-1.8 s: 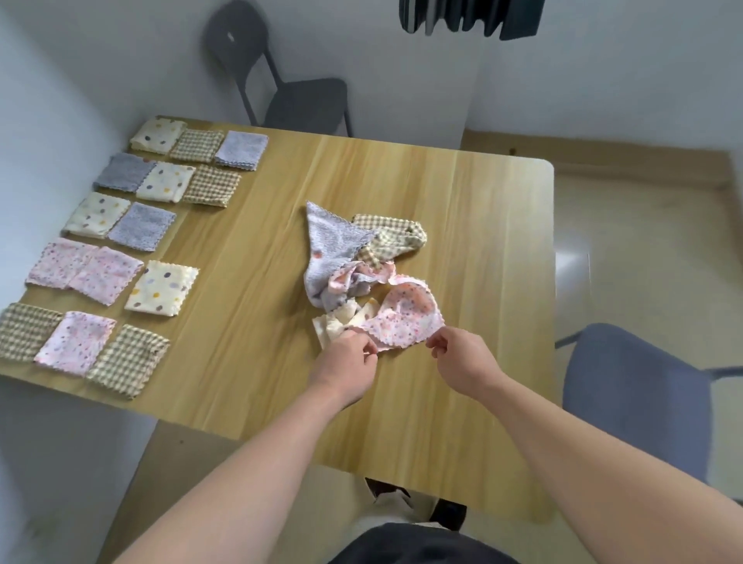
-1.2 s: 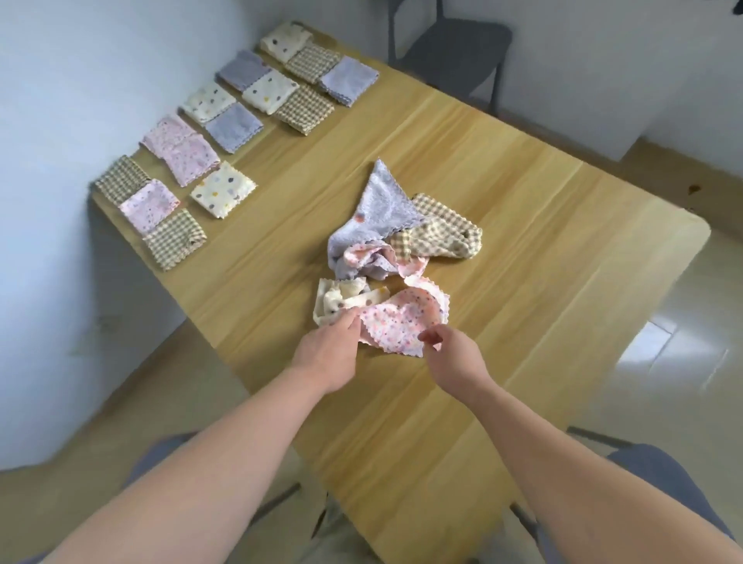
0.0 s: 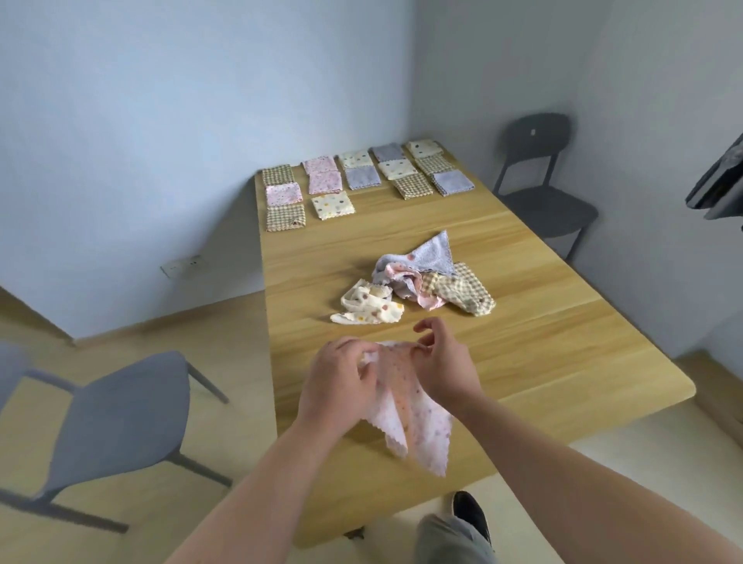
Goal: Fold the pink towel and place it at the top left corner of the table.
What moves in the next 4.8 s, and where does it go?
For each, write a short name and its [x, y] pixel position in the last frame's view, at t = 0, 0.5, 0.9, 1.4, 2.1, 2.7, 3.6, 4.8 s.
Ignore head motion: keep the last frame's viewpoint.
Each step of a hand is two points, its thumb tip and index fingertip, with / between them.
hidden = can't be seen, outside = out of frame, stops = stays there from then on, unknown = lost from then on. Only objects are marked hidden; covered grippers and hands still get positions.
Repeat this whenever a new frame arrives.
pink floral towel: [409, 398] [418, 403] [472, 432] [474, 463] [492, 447] [461, 445] [433, 398] [437, 411]
left hand: [371, 361]/[377, 345] [384, 395]/[375, 366] [416, 403]/[389, 388] [407, 406]/[395, 423] [429, 409]/[416, 413] [389, 395]/[382, 393] [378, 398]/[381, 393] [378, 429]/[384, 438]
right hand: [419, 346]/[415, 330] [446, 368]/[440, 342] [517, 378]/[513, 357] [531, 396]/[532, 402] [538, 414]/[543, 392] [498, 380]/[507, 384] [478, 371]/[474, 367] [491, 416]/[491, 413]

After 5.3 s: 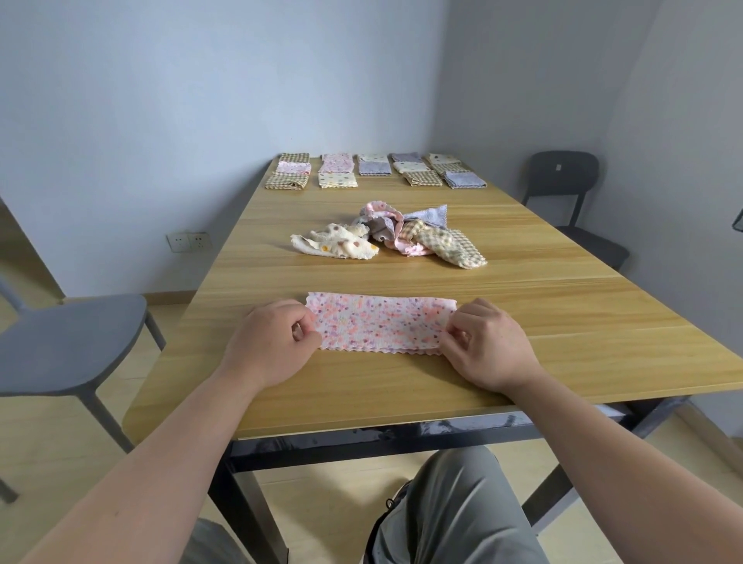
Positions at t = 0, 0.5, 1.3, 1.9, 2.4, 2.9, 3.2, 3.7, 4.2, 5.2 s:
pink floral towel: [380, 322] [381, 324] [395, 325] [408, 318] [406, 319] [406, 320] [405, 319] [409, 318] [348, 321] [335, 325]
left hand: [311, 331]/[308, 343] [355, 298]/[367, 267] [356, 309]/[349, 286] [412, 315]/[391, 288] [446, 341]/[394, 288] [442, 341]/[390, 290] [440, 341]/[390, 290] [444, 346]/[399, 291] [459, 340]/[397, 286] [305, 313]/[319, 288]
right hand: [446, 330]/[462, 346] [403, 306]/[393, 280] [433, 314]/[441, 293] [447, 313]/[453, 301] [444, 282]/[444, 272] [463, 295]/[441, 283] [459, 280]/[444, 268] [434, 274]/[417, 260] [417, 279]/[413, 256] [350, 304]/[348, 264]

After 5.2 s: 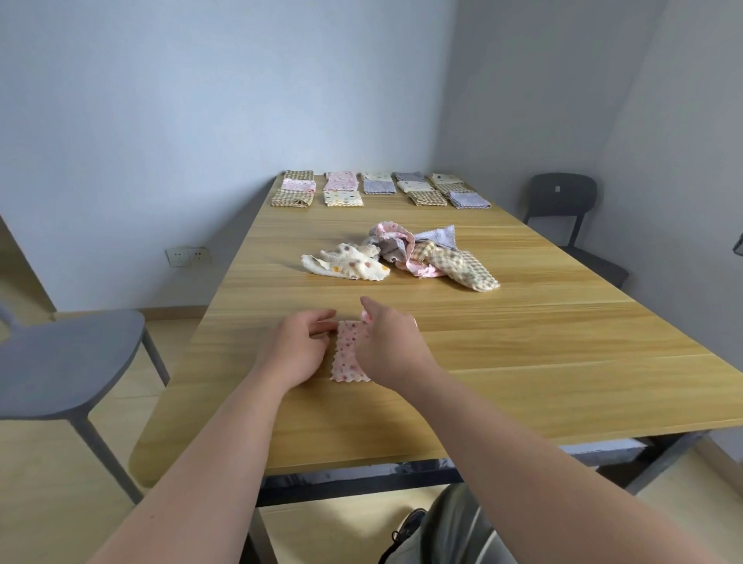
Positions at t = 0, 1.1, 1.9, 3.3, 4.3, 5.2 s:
pink floral towel: [352, 351] [384, 350] [382, 349] [376, 355] [30, 46] [275, 107]
left hand: [319, 338]/[334, 312] [369, 343]/[379, 320] [358, 340]/[362, 308] [373, 321]/[391, 312] outside [258, 88]/[257, 80]
right hand: [370, 331]/[367, 288] [418, 329]/[410, 313] [405, 342]/[396, 315] [407, 327]/[415, 334] outside/[94, 56] [286, 107]/[295, 105]

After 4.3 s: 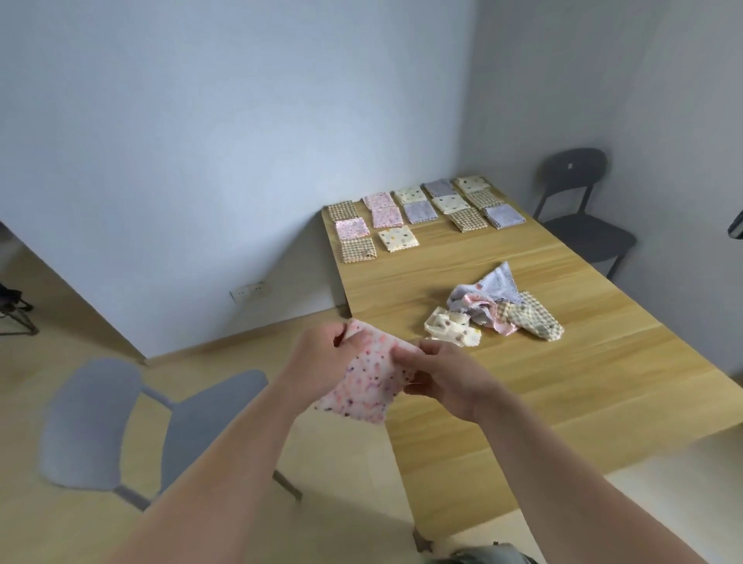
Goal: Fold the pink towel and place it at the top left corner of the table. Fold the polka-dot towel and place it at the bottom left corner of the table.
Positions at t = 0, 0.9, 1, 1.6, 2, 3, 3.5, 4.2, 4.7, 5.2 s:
pink floral towel: [367, 374] [377, 230] [390, 224] [433, 221] [433, 230] stops
left hand: [361, 331]/[337, 355] [360, 215]/[357, 209] [376, 210]/[377, 205] [426, 208]/[434, 208] [426, 216]/[433, 218] [444, 261]/[450, 264] [455, 316]/[460, 317] [450, 358]/[460, 358] [442, 360]/[452, 359] [451, 347]/[457, 341]
right hand: [390, 358]/[393, 362] [393, 236]/[398, 231] [405, 231]/[416, 227] [438, 222]/[438, 220] [440, 231]/[438, 231] [480, 274]/[472, 276] [507, 333]/[497, 336] [514, 353]/[503, 354] [505, 364]/[496, 365] [500, 335]/[495, 337]

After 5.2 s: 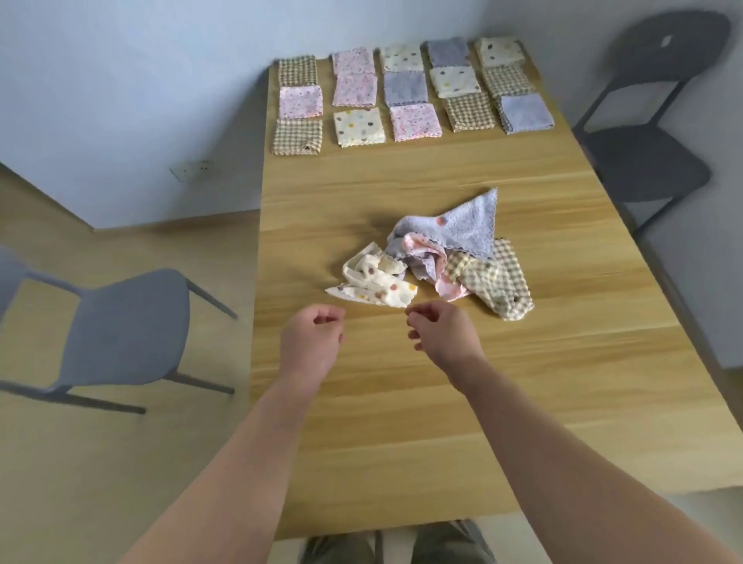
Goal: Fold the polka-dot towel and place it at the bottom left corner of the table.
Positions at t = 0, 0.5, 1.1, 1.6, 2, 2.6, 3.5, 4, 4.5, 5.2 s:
cream polka-dot towel: [375, 279] [378, 282] [393, 303] [409, 318] [405, 314] [389, 340] [417, 363] [418, 361] [408, 328] [407, 329]
left hand: [333, 320]/[344, 313] [358, 309]/[356, 287] [377, 338]/[379, 328] [404, 353]/[389, 351] [367, 336]/[375, 324] [337, 327]/[353, 331] [360, 327]/[358, 335] [357, 330]/[357, 328] [353, 325]/[355, 324] [363, 338]/[364, 324]
right hand: [413, 315]/[405, 316] [416, 318]/[413, 316] [427, 355]/[418, 343] [420, 335]/[430, 316] [461, 323]/[460, 323] [424, 385]/[418, 369] [455, 338]/[461, 347] [474, 336]/[466, 331] [462, 329]/[457, 333] [461, 338]/[462, 330]

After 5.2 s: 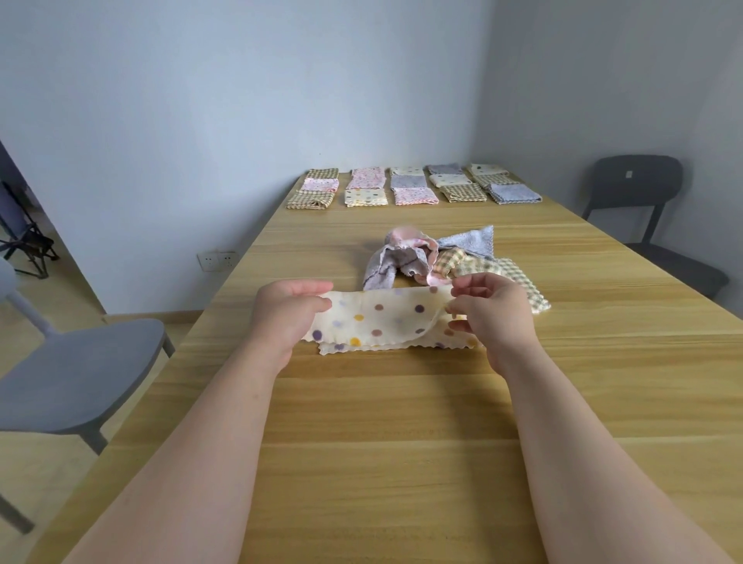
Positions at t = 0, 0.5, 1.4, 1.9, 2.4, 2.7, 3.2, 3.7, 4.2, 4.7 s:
cream polka-dot towel: [389, 319] [396, 316] [403, 324] [404, 329] [393, 325] [393, 317] [388, 313] [390, 304] [383, 304] [384, 304]
left hand: [329, 303]/[333, 282] [329, 308]/[336, 288] [314, 329]/[355, 308] [340, 318]/[351, 318] [366, 350]/[365, 352] [361, 334]/[359, 340] [343, 300]/[346, 300] [316, 272]/[312, 273] [312, 257]/[304, 288] [318, 254]/[325, 269]
right hand: [454, 308]/[453, 292] [480, 306]/[459, 289] [494, 317]/[468, 312] [485, 329]/[470, 322] [424, 350]/[422, 353] [425, 315]/[423, 318] [408, 338]/[413, 316] [439, 274]/[449, 292] [456, 264]/[471, 302] [467, 263]/[477, 299]

